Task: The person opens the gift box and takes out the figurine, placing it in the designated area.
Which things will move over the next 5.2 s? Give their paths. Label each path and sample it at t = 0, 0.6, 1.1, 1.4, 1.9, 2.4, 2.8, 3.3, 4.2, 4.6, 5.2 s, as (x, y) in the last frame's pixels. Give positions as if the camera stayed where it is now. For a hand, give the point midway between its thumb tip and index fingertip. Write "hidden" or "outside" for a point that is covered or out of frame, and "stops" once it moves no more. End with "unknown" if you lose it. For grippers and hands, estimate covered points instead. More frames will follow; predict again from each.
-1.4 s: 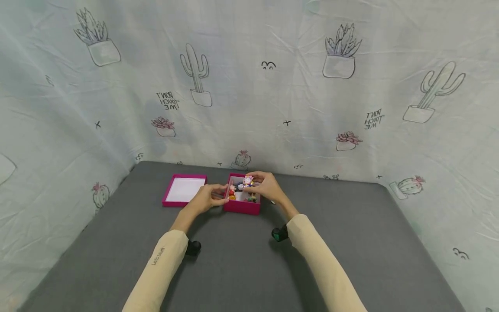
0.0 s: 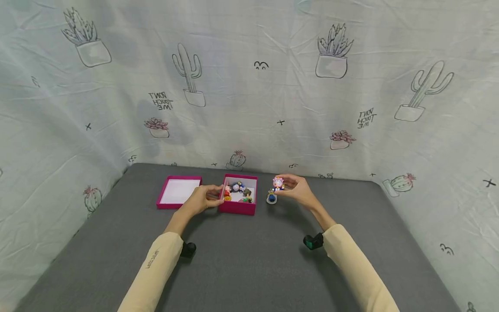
pink pig figurine in blue outfit: (278, 185) (288, 189) (291, 196) (289, 197) (290, 198) (288, 198) (290, 198) (290, 197) (290, 201) stops
right hand: (273, 186) (283, 191) (287, 198) (286, 200) (287, 199) (286, 199) (288, 200) (287, 198) (297, 192) (300, 188) (275, 180)

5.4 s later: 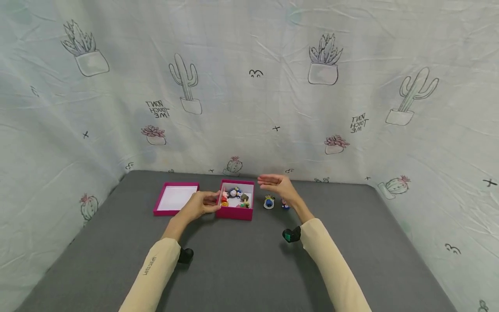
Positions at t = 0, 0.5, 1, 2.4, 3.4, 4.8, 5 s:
right hand: (259, 182) (244, 188) (233, 189) (219, 201) (222, 203) stops

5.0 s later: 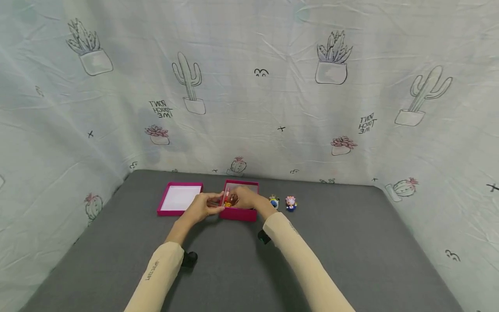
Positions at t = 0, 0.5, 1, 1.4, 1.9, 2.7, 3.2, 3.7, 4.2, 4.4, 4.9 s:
yellow Winnie the Pooh figurine: (228, 205) (227, 205) (228, 204) (227, 203) (228, 204) (231, 200) (234, 191) (240, 194) (245, 197) (250, 198) (265, 197)
right hand: (227, 206) (226, 207) (226, 206) (224, 206) (226, 206) (228, 201) (233, 192) (239, 195) (245, 199) (248, 199) (264, 199)

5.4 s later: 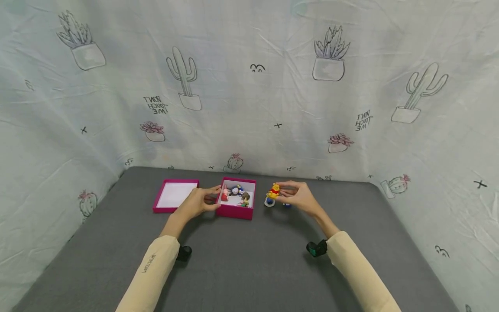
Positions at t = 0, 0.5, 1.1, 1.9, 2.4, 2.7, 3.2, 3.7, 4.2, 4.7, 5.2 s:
yellow Winnie the Pooh figurine: (274, 192) (287, 191) (306, 196) (304, 203) stops
right hand: (274, 193) (287, 193) (306, 197) (305, 204) stops

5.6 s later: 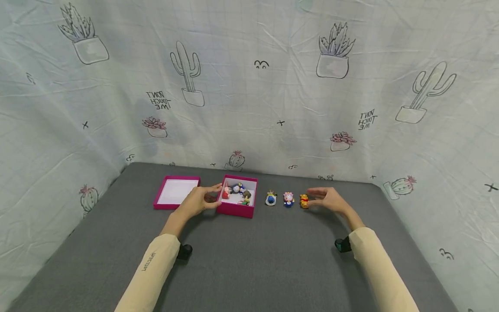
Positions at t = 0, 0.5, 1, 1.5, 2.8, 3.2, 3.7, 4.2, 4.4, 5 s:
right hand: (307, 197) (312, 182) (291, 175) (265, 172) (236, 186) (235, 188) (235, 193) (233, 194) (233, 195) (230, 190)

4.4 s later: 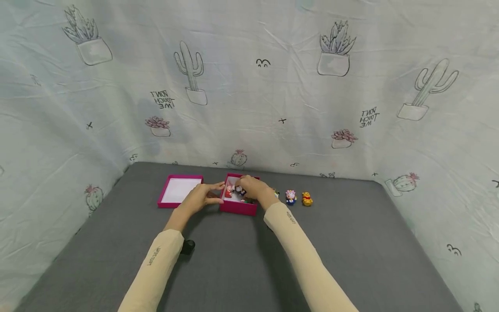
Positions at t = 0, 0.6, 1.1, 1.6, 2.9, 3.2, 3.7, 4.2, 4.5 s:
white and dark purple figurine: (239, 189) (239, 186) (240, 183) (240, 185) (246, 188) (250, 189) (257, 189) (266, 188) (279, 187)
right hand: (236, 193) (233, 188) (234, 185) (234, 187) (240, 190) (245, 192) (251, 191) (261, 189) (274, 189)

